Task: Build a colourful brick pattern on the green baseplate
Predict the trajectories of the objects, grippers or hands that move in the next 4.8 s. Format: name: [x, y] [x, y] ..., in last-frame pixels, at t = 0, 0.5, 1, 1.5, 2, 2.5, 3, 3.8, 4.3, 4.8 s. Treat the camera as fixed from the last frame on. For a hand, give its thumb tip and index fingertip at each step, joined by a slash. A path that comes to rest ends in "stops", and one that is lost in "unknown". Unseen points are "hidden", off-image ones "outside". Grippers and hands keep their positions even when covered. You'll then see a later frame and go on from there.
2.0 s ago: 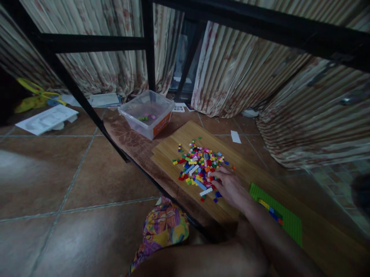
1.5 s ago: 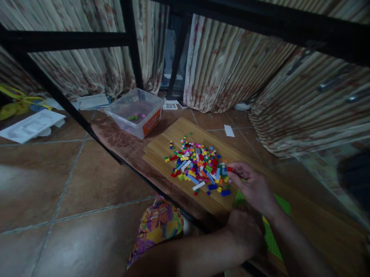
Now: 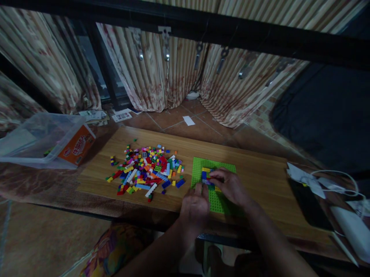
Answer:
left hand: [205, 201]/[206, 187] [207, 194]/[207, 180] [207, 194]/[207, 180] [207, 194]/[206, 180] [204, 191]/[203, 175] [196, 194]/[201, 179] [203, 197]/[204, 184] [211, 200]/[211, 184] [185, 185]/[193, 172] [177, 177]/[186, 167]
right hand: [211, 179]/[209, 178] [213, 176]/[214, 179] [212, 177]/[213, 179] [211, 178]/[211, 178] [219, 171]/[216, 167] [199, 185]/[204, 167] [203, 185]/[205, 168] [201, 185]/[199, 170] [142, 154]/[145, 154] [141, 157]/[143, 153]

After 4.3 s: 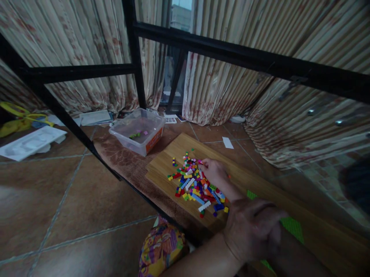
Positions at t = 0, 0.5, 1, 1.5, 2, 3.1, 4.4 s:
small grey brick: hidden hidden [272, 196] [307, 221] [294, 220] [292, 219] [280, 213]
left hand: [278, 225]/[289, 216] [272, 213]/[283, 206] [268, 206]/[282, 206] [269, 217]/[276, 219] [266, 229]/[267, 215] [271, 238]/[270, 218] [269, 238]/[269, 212]
right hand: [202, 164]/[202, 165] [200, 167]/[200, 163] [272, 200]/[266, 194] [311, 224]/[300, 216] [302, 225]/[290, 216] [297, 224]/[288, 216] [285, 219]/[277, 210]

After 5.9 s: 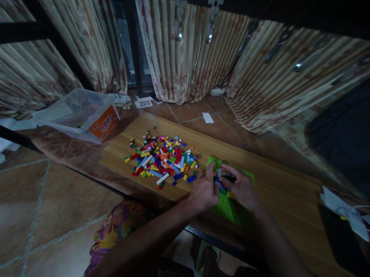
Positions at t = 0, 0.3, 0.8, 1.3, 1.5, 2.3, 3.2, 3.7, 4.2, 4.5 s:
long blue brick: [191, 178] [191, 178] [191, 178] [191, 178] [191, 178] [191, 178] hidden hidden hidden [233, 170]
left hand: [216, 186]/[214, 164] [219, 191]/[222, 176] [220, 192]/[221, 176] [221, 190]/[221, 176] [220, 190]/[221, 176] [226, 202]/[224, 203] [232, 209]/[240, 209] [231, 199]/[238, 200] [225, 189]/[233, 186] [218, 179]/[214, 164]
right hand: [221, 178]/[220, 166] [221, 177]/[221, 165] [222, 177]/[220, 166] [226, 179]/[217, 170] [226, 180]/[217, 170] [226, 179]/[218, 172] [197, 191]/[195, 176] [203, 178]/[204, 168] [205, 183]/[198, 179] [236, 172]/[229, 166]

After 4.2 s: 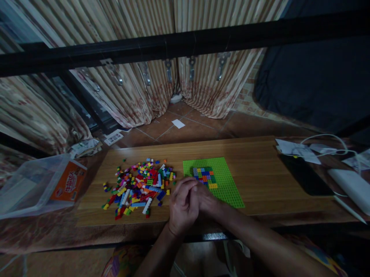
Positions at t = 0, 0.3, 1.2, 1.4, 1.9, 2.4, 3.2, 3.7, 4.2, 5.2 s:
long blue brick: hidden [204, 165] [200, 169] stops
left hand: [195, 190]/[199, 183] [192, 182]/[185, 169] [200, 189]/[194, 170] [200, 190]/[196, 172] [200, 192]/[197, 175] [200, 192]/[198, 174] [201, 194]/[198, 175] [203, 194]/[206, 184] [202, 210]/[208, 199] [212, 223]/[219, 213]
right hand: [184, 190]/[177, 191] [206, 166]/[200, 164] [203, 171]/[197, 170] [203, 170]/[197, 169] [202, 171]/[196, 170] [203, 168]/[198, 162] [201, 168]/[198, 169] [201, 167]/[197, 166] [167, 203]/[162, 203] [159, 198]/[154, 198]

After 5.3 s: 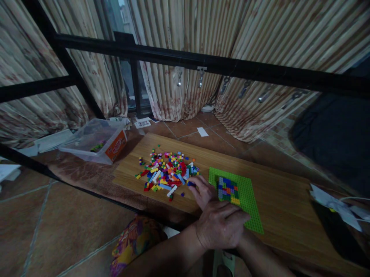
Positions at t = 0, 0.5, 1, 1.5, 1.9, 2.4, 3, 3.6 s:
blue brick: [191, 184] [230, 190] [228, 192] [223, 193] [233, 186] [222, 187] stops
left hand: [243, 225]/[251, 220] [233, 206]/[239, 199] [225, 189]/[227, 187] [219, 188]/[219, 186] [219, 188]/[218, 184] [221, 193]/[222, 185] [221, 195]/[220, 183] [221, 201]/[224, 189]
right hand: [191, 186]/[186, 181] [235, 191]/[231, 188] [233, 190]/[227, 188] [226, 197]/[221, 193] [237, 189]/[236, 190] [223, 191]/[227, 195] [226, 188]/[224, 192] [225, 187]/[223, 192]

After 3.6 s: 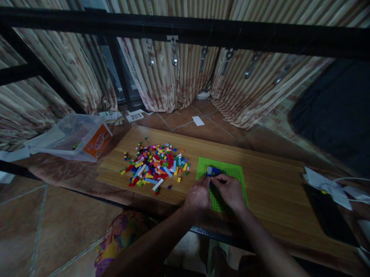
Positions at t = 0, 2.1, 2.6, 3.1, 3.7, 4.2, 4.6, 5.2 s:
small white brick: hidden hidden [138, 161] [197, 171] [235, 165] [218, 172] [215, 173] [213, 176]
right hand: [212, 177]/[211, 182] [135, 180]/[137, 169] [136, 175]/[139, 165] [189, 174]/[195, 172] [236, 165]/[233, 164] [224, 174]/[219, 174] [216, 176]/[214, 178] [214, 181]/[211, 174]

